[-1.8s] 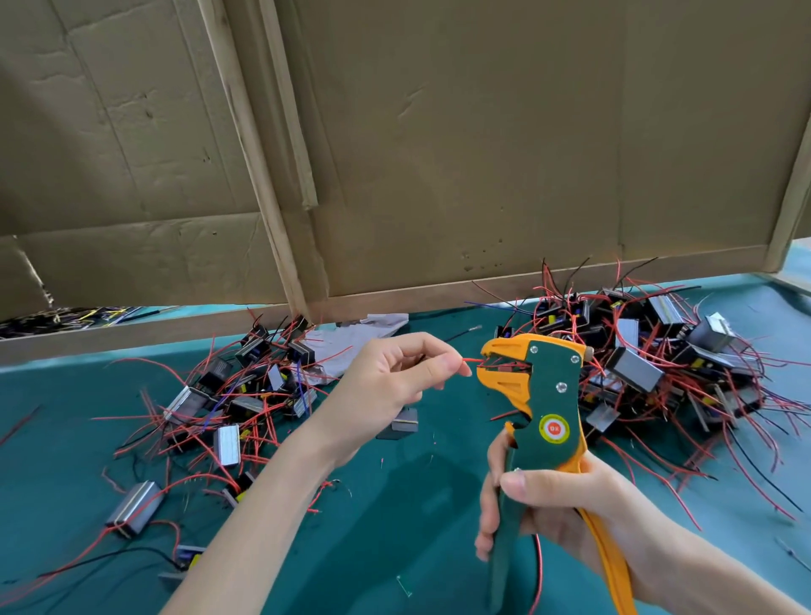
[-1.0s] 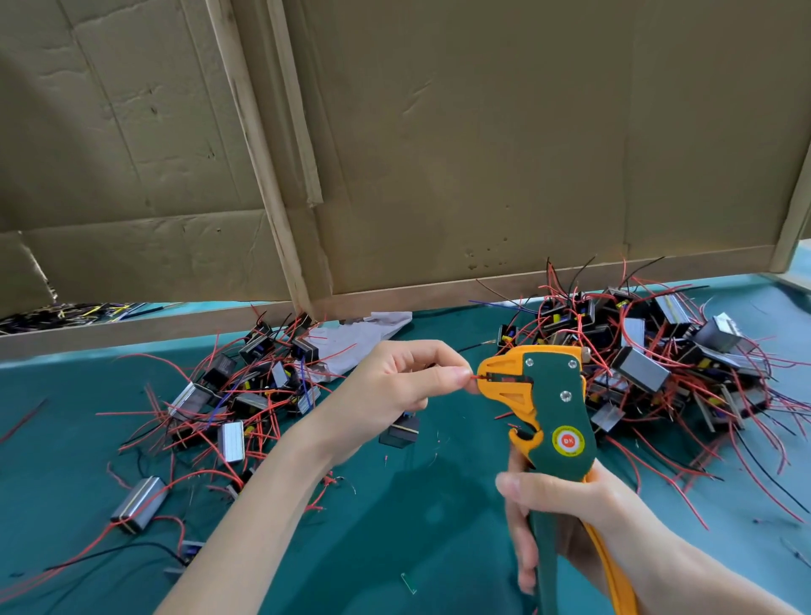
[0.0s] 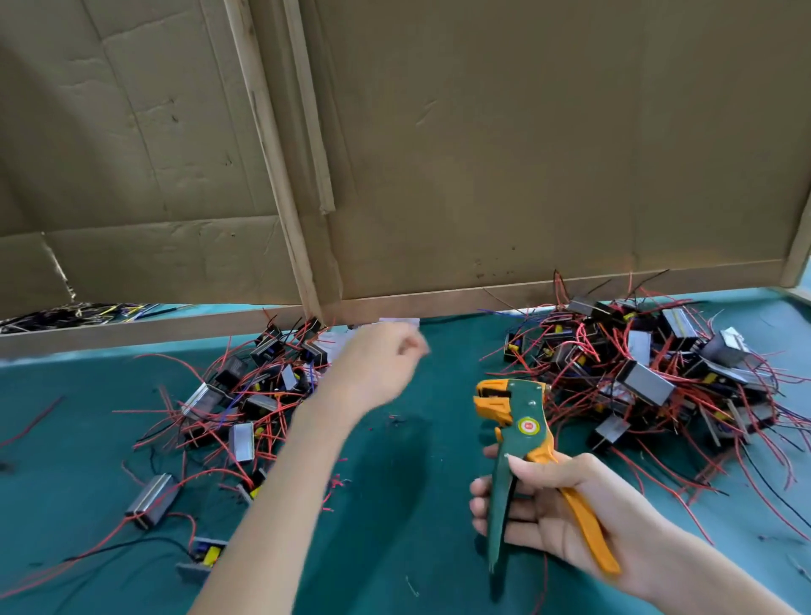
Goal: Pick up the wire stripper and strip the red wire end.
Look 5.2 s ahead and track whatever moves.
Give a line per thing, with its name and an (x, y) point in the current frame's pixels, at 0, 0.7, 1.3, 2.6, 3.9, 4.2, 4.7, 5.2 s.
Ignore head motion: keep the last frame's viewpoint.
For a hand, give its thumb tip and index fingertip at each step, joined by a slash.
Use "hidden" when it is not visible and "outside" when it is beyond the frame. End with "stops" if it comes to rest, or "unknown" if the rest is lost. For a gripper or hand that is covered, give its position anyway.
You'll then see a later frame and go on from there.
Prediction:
green and orange wire stripper: (527, 435) (527, 437) (541, 429) (554, 417) (566, 419) (580, 420) (563, 420) (559, 428)
small metal module with wires: hidden (378, 440) (453, 454) (429, 412) (431, 412) (445, 421) (424, 403) hidden
left hand: (411, 350)/(423, 356) (355, 409)/(391, 417) (439, 411)/(411, 437) (472, 350)/(478, 363) (474, 353)/(477, 367) (468, 344)/(467, 360) (468, 352)/(483, 357) (489, 362)/(495, 374)
right hand: (505, 485)/(475, 457) (514, 456)/(482, 463) (524, 447)/(493, 454) (533, 458)/(497, 437) (520, 486)/(512, 458) (510, 476)/(526, 478) (509, 489)/(498, 459) (508, 503)/(506, 476)

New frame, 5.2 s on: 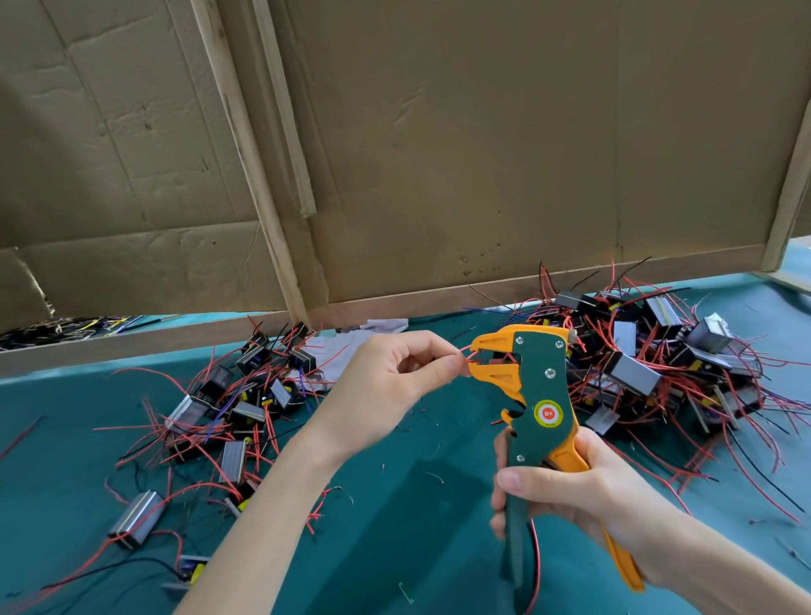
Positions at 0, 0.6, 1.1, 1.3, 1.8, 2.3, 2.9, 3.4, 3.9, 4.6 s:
green and orange wire stripper: (546, 421) (545, 418) (545, 414) (546, 414) (543, 420) (554, 409) (563, 403) (560, 399) (553, 415) (568, 402)
small metal module with wires: (280, 393) (280, 393) (280, 393) (289, 391) (304, 386) (382, 433) (390, 414) (402, 387) (398, 399) (394, 401)
left hand: (473, 358)/(480, 370) (440, 294)/(448, 302) (460, 343)/(497, 319) (294, 372)/(317, 349) (310, 391)/(300, 370) (407, 413)/(395, 401) (434, 442)/(439, 432) (442, 324)/(461, 317) (467, 350)/(469, 366) (421, 315)/(430, 298)
right hand: (496, 500)/(495, 473) (496, 489)/(480, 458) (501, 470)/(484, 449) (501, 468)/(487, 448) (499, 474)/(485, 453) (504, 452)/(493, 440) (517, 444)/(499, 429) (510, 472)/(492, 440) (507, 502)/(489, 463) (507, 452)/(495, 440)

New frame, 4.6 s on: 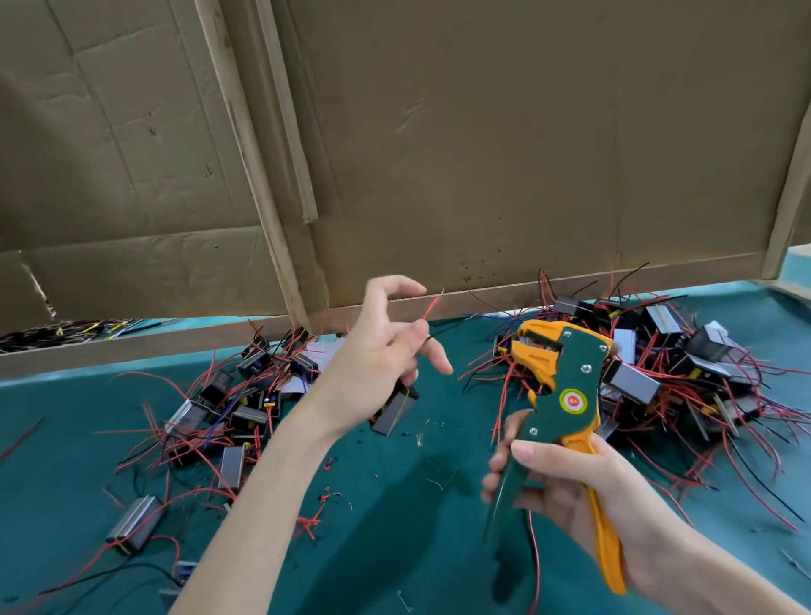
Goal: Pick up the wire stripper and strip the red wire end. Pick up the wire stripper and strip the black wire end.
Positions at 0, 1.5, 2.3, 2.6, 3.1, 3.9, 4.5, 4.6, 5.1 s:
green and orange wire stripper: (568, 412) (560, 416) (559, 412) (565, 408) (567, 408) (562, 412) (545, 427) (543, 432) (550, 440)
small metal module with wires: (394, 410) (519, 321) (588, 296) stops
small metal module with wires: (304, 366) (304, 366) (319, 369) (393, 369) (402, 441) (418, 411) (404, 424) (402, 425) (404, 436)
left hand: (422, 323)/(431, 306) (505, 255)/(514, 248) (311, 371)/(324, 352) (394, 351)/(377, 371) (366, 426)/(428, 419) (427, 371)/(419, 367) (454, 361)/(459, 366) (452, 364)/(457, 370) (466, 378)/(459, 388)
right hand: (507, 462)/(495, 449) (506, 454)/(495, 443) (509, 457)/(494, 440) (517, 445)/(497, 431) (518, 442)/(501, 431) (509, 454)/(494, 439) (500, 499)/(483, 476) (497, 505)/(482, 484) (494, 522)/(503, 509)

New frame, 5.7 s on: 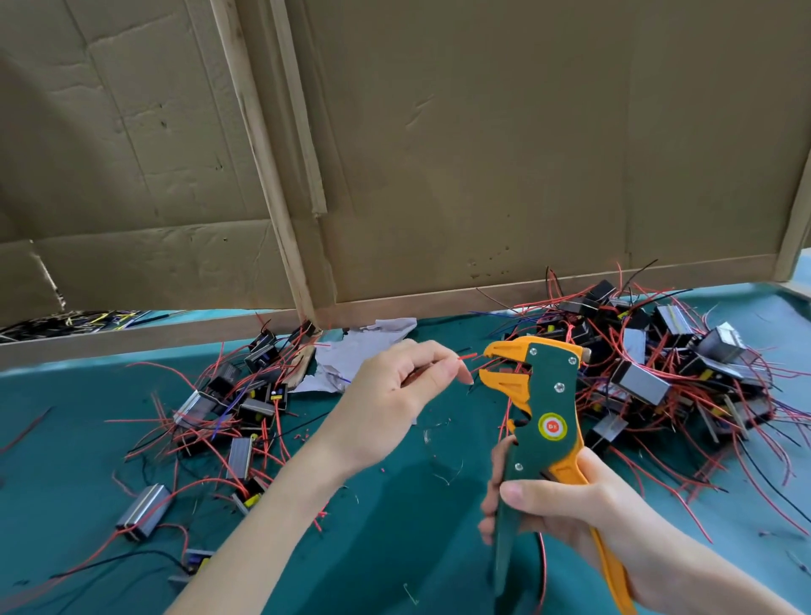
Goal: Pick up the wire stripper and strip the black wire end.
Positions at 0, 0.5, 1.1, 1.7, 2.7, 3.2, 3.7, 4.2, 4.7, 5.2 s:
small metal module with wires: (410, 430) (409, 431) (536, 311) hidden hidden hidden hidden hidden hidden hidden
small metal module with wires: hidden hidden hidden hidden hidden (388, 394) (391, 437) (409, 420) (433, 397) (406, 421)
left hand: (461, 360)/(477, 382) (466, 382)/(473, 414) (525, 269)/(544, 262) (286, 329)/(279, 309) (307, 343)/(284, 341) (393, 404)/(386, 390) (379, 434)/(385, 401) (434, 451)/(442, 442) (437, 355)/(423, 354) (427, 383)/(432, 370)
right hand: (498, 514)/(489, 486) (502, 539)/(508, 508) (511, 487)/(492, 458) (506, 478)/(492, 457) (498, 487)/(485, 467) (497, 482)/(482, 460) (492, 483)/(479, 464) (494, 483)/(480, 462) (493, 483)/(480, 464) (500, 485)/(483, 460)

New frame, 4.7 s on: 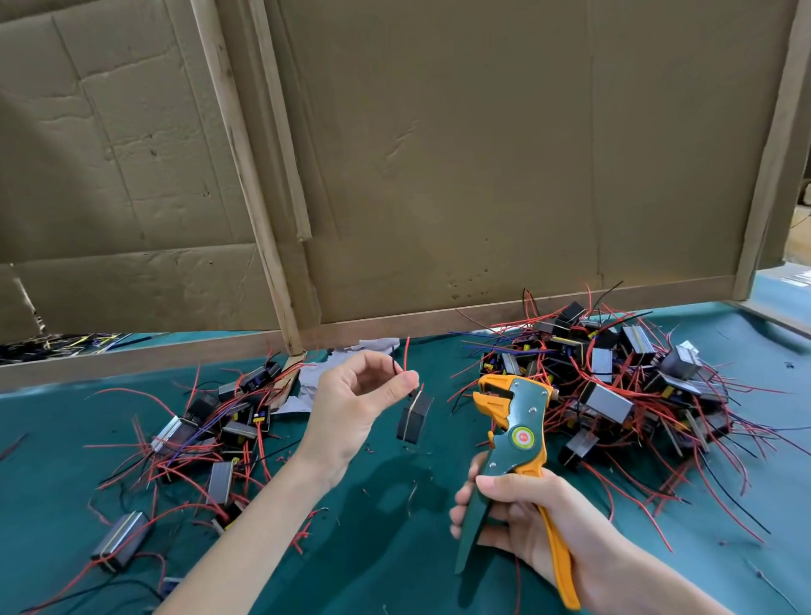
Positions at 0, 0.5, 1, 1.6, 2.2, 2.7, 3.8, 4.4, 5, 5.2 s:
green and orange wire stripper: (520, 448) (523, 442) (512, 455) (506, 470) (521, 449) (510, 456) (505, 468) (504, 468) (507, 471) (510, 471)
small metal module with wires: (413, 420) (387, 443) (386, 450) (379, 460) (401, 470) (396, 455) (377, 463) stops
left hand: (417, 379)/(403, 377) (408, 406)/(412, 393) (425, 410)/(424, 419) (428, 420)/(423, 434) (422, 444)/(441, 430) (430, 417)/(432, 412) (425, 428)/(428, 422) (423, 426)/(436, 421) (420, 426)/(406, 398) (422, 425)/(405, 398)
right hand: (470, 503)/(459, 485) (476, 505)/(460, 481) (472, 536)/(460, 512) (460, 561)/(466, 541) (472, 513)/(464, 495) (477, 533)/(462, 516) (469, 553)/(463, 541) (472, 553)/(466, 543) (468, 550)/(468, 543) (466, 553)/(473, 538)

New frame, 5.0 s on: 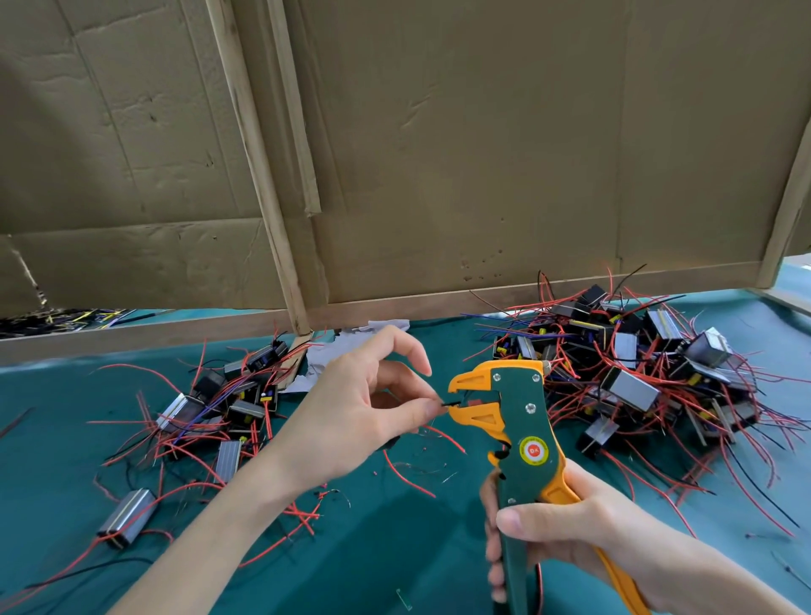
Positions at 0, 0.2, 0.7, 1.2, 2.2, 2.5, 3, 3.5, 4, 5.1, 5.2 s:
green and orange wire stripper: (531, 455) (534, 456) (536, 443) (541, 435) (532, 439) (534, 440) (536, 438) (537, 437) (536, 436) (548, 429) (549, 429)
small metal module with wires: (390, 441) (391, 440) hidden hidden (581, 317) stops
small metal module with wires: hidden hidden hidden hidden (277, 352) (412, 371) (406, 425) (403, 427) (417, 368) (383, 398) (385, 399)
left hand: (438, 407)/(425, 377) (439, 406)/(423, 378) (421, 341)/(416, 324) (584, 376)/(591, 335) (273, 369)/(280, 348) (413, 375)/(402, 366) (418, 401)/(424, 393) (392, 441)/(404, 428) (416, 330)/(400, 330) (459, 359)/(459, 365) (460, 357)/(458, 363)
right hand: (489, 536)/(488, 529) (488, 539)/(492, 523) (483, 512)/(467, 492) (501, 500)/(476, 474) (493, 489)/(474, 475) (497, 494)/(475, 473) (498, 480)/(478, 470) (500, 487)/(478, 471) (498, 487)/(477, 472) (501, 498)/(483, 480) (504, 495)/(485, 478)

